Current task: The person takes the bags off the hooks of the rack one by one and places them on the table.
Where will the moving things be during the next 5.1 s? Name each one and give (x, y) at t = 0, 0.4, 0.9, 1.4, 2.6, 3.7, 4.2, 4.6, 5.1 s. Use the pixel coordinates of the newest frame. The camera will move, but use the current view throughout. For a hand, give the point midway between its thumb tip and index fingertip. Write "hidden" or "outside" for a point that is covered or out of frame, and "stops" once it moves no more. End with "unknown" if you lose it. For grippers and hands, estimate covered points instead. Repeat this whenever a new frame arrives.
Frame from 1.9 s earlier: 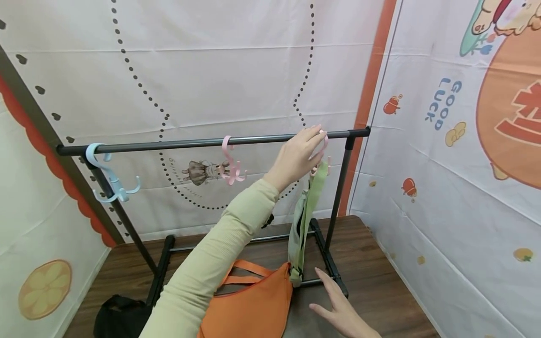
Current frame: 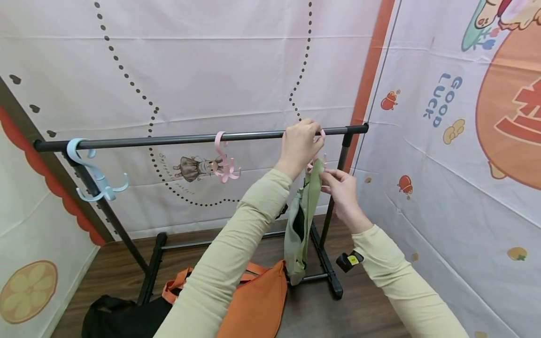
light green waist bag: (297, 237) (312, 244) (311, 238) (309, 244) (320, 257) (300, 240) (289, 245) (300, 269) (297, 308)
left hand: (318, 131) (316, 133) (316, 133) (315, 134) (315, 236) (280, 280) (257, 272) (249, 277) (247, 282)
right hand: (317, 171) (326, 152) (323, 146) (336, 151) (337, 147) (324, 144) (334, 144) (326, 155) (326, 189)

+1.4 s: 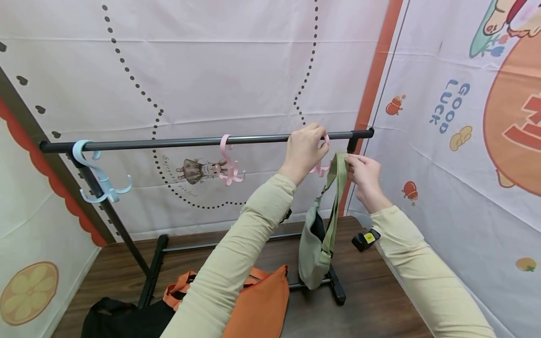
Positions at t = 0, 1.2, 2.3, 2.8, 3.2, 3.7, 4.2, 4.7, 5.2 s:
light green waist bag: (314, 249) (325, 262) (305, 245) (293, 250) (305, 274) (300, 314) (282, 268) (273, 256) (275, 252)
left hand: (321, 138) (321, 242) (284, 285) (261, 277) (252, 281) (251, 287) (229, 264) (218, 255) (218, 251)
right hand: (341, 156) (344, 152) (332, 149) (342, 149) (334, 159) (332, 193) (357, 213) (361, 240) (330, 255)

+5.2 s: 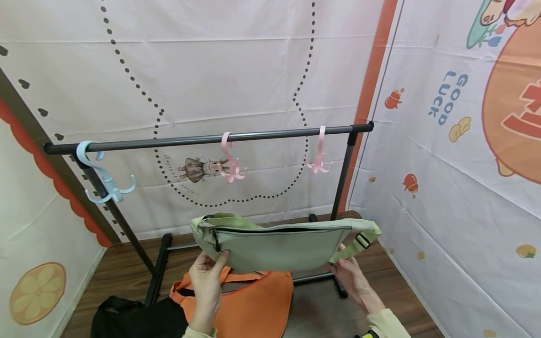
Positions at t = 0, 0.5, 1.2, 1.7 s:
light green waist bag: (277, 247) (282, 250) (313, 265) (332, 278)
left hand: (221, 247) (229, 250) (262, 262) (289, 276)
right hand: (332, 249) (331, 258) (357, 273) (379, 283)

